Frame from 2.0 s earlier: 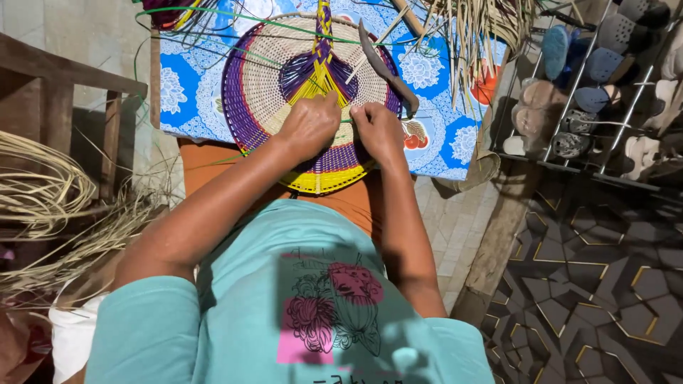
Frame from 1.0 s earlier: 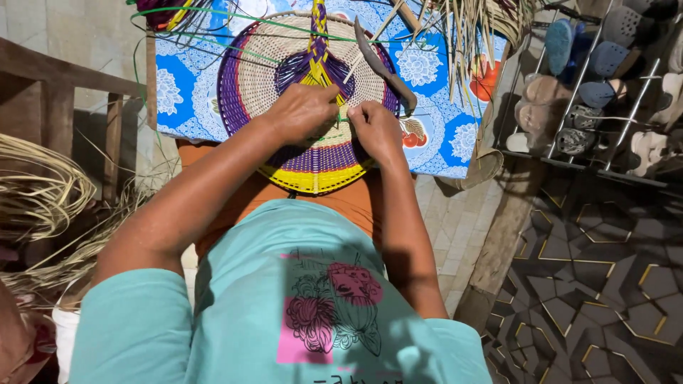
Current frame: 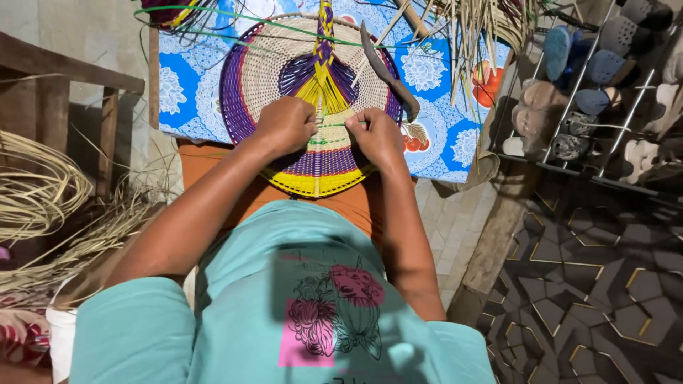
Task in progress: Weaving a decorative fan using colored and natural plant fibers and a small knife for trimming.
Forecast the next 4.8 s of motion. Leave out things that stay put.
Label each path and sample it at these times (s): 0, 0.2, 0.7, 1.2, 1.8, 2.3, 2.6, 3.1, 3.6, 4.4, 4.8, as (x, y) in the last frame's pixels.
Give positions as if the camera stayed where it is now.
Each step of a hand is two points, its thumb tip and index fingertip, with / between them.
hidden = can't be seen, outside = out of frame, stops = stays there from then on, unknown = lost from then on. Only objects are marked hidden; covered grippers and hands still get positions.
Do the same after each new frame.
thin green fiber strand: (331, 125) (306, 128) (300, 133) (322, 126) (337, 126) (317, 128) (316, 128) (315, 128) (326, 128) stops
left hand: (316, 131)/(311, 129) (278, 138)/(270, 139) (273, 131)/(259, 127) (305, 137)/(301, 126) (315, 130)/(309, 132) (297, 132)/(292, 134) (295, 131)/(290, 133) (296, 133)/(293, 136) (311, 139)/(307, 135) (311, 131)/(305, 130) (316, 131)/(308, 133)
right hand: (349, 123)/(352, 126) (349, 122)/(352, 125) (338, 130)/(337, 118) (343, 117)/(349, 121) (362, 128)/(358, 115) (362, 129)/(357, 116) (349, 125)/(344, 116) (332, 124)/(337, 128) (411, 112)/(418, 100) (392, 96)/(397, 82) (387, 93)/(390, 75)

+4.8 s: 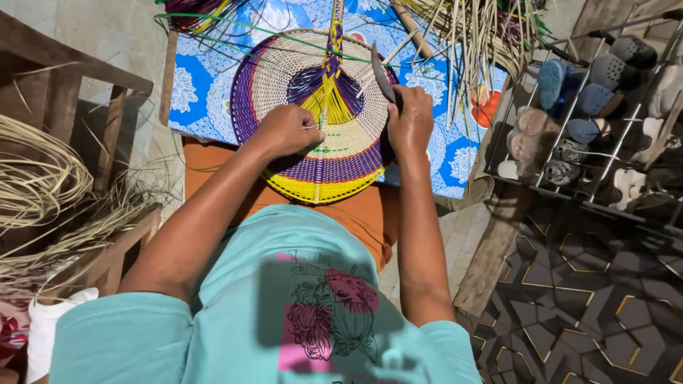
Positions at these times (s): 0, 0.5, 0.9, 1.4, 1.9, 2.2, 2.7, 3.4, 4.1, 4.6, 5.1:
small dark curved knife: (388, 91) (369, 138) (360, 146) (371, 141) (370, 143) (368, 143) (338, 156) (339, 158) (337, 157) (356, 188) (370, 185)
thin green fiber strand: (330, 134) (326, 120) (324, 121) (324, 122) (323, 122) (323, 122) (324, 128) (325, 130) (305, 105) (341, 143) (383, 189)
left hand: (320, 139)/(312, 141) (325, 136)/(317, 135) (320, 136)/(316, 137) (319, 137)/(315, 137) (318, 136)/(313, 137) (317, 135)/(313, 137) (321, 134)/(316, 137) (319, 130)/(316, 134) (321, 139)/(321, 140) (344, 210)/(342, 206) (327, 203)/(331, 205)
right hand: (390, 107)/(394, 90) (362, 145)/(359, 149) (356, 151)/(351, 161) (370, 145)/(358, 152) (368, 149)/(358, 152) (370, 148)/(357, 153) (344, 163)/(336, 147) (347, 164)/(336, 147) (345, 164)/(334, 157) (335, 197)/(332, 190) (479, 179)/(484, 179)

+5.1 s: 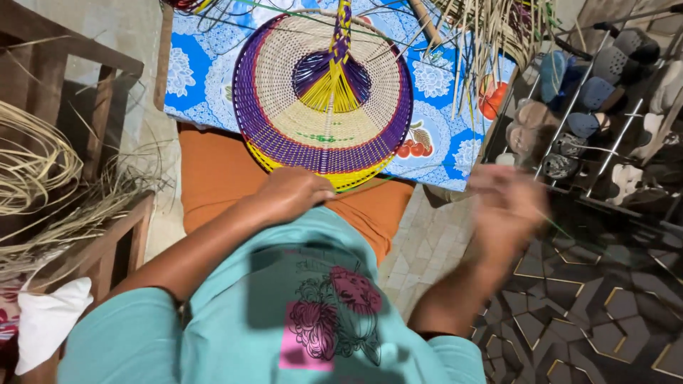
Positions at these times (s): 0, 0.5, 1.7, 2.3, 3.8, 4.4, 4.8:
small dark curved knife: (377, 177) (389, 175) (398, 150) (399, 143) (385, 125) (399, 118) (399, 116)
thin green fiber strand: (390, 181) (347, 167) (353, 145) (353, 144) (358, 128) stops
left hand: (331, 194)/(335, 197) (325, 159)/(312, 165) (312, 155)/(326, 150) (310, 157)/(325, 152) (332, 130)/(326, 130) (334, 123)/(328, 125) (330, 124)/(323, 127)
right hand: (489, 173)/(495, 173) (357, 164)/(365, 171) (377, 150)/(390, 158) (377, 143)/(389, 154) (378, 128)/(381, 139) (380, 132)/(391, 135) (378, 129)/(390, 131)

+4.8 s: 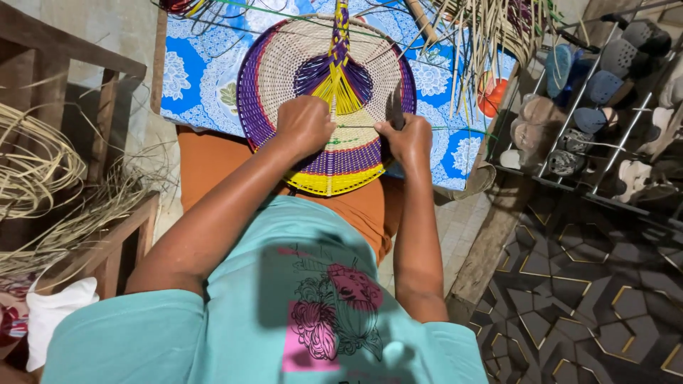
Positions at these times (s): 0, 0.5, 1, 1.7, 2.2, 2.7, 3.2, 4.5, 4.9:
small dark curved knife: (397, 115) (366, 119) (359, 116) (393, 129) (380, 124) (394, 113) (357, 120) (370, 122) (364, 121)
thin green fiber strand: (356, 127) (342, 127) (343, 128) (358, 131) (351, 130) (356, 127) (334, 127) stops
left hand: (327, 125)/(321, 127) (323, 129)/(322, 131) (300, 145)/(291, 147) (310, 127)/(315, 125) (306, 135)/(317, 131) (307, 132)/(320, 130) (310, 127)/(308, 127) (325, 140)/(322, 137) (310, 131)/(310, 133)
right hand: (376, 129)/(388, 131) (355, 127)/(364, 127) (321, 134)/(364, 117) (373, 135)/(381, 138) (367, 135)/(373, 141) (373, 129)/(385, 128) (346, 132)/(357, 122) (348, 133)/(362, 139) (354, 132)/(363, 141)

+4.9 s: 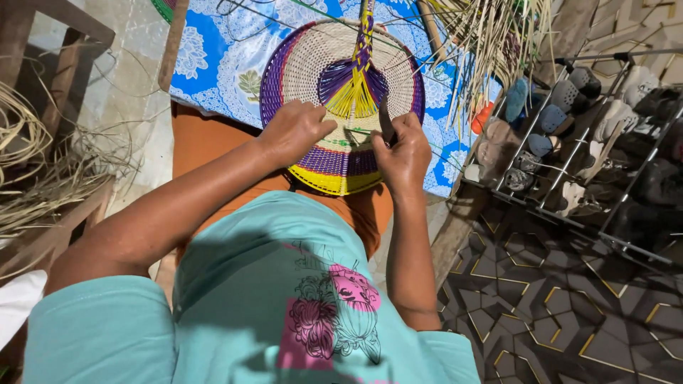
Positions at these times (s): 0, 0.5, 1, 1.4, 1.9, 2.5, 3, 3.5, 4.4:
small dark curved knife: (386, 127) (361, 132) (403, 127) (367, 128) (370, 129) (371, 125) (368, 123) (375, 126) (380, 124)
thin green fiber strand: (360, 131) (352, 137) (365, 134) (342, 134) (346, 135) (342, 129) (330, 128) (279, 121) (344, 131)
left hand: (323, 129)/(323, 132) (325, 134)/(323, 136) (324, 135)/(328, 131) (324, 132)/(319, 123) (324, 120)/(321, 124) (319, 126)/(319, 129) (314, 133)/(309, 132) (194, 107)/(193, 109) (319, 130)/(316, 127)
right hand: (375, 136)/(383, 145) (360, 144)/(367, 146) (378, 137)/(395, 140) (353, 138)/(360, 129) (357, 134)/(364, 133) (357, 133)/(369, 125) (343, 133)/(371, 122) (361, 140)/(374, 128) (370, 132)/(376, 132)

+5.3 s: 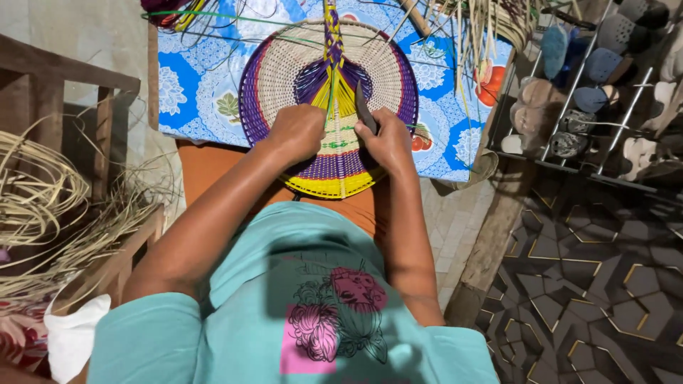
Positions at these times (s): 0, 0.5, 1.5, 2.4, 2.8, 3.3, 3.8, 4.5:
small dark curved knife: (365, 114) (367, 113) (369, 114) (369, 114) (369, 114) (371, 112) (369, 112) (399, 113)
thin green fiber strand: (330, 105) (269, 139) (302, 136) (302, 136) (335, 107) (321, 132) (333, 129) (322, 128)
left hand: (318, 136)/(314, 133) (219, 163)/(191, 164) (249, 155)/(233, 158) (274, 141)/(265, 141) (328, 139)/(321, 132) (288, 135)/(290, 135) (320, 137)/(311, 135) (295, 130)/(291, 134)
right hand: (357, 128)/(366, 125) (347, 122)/(363, 128) (362, 126)/(367, 123) (361, 127)/(364, 126) (358, 127)/(362, 125) (361, 125)/(364, 124) (360, 124)/(364, 123) (392, 118)/(386, 123)

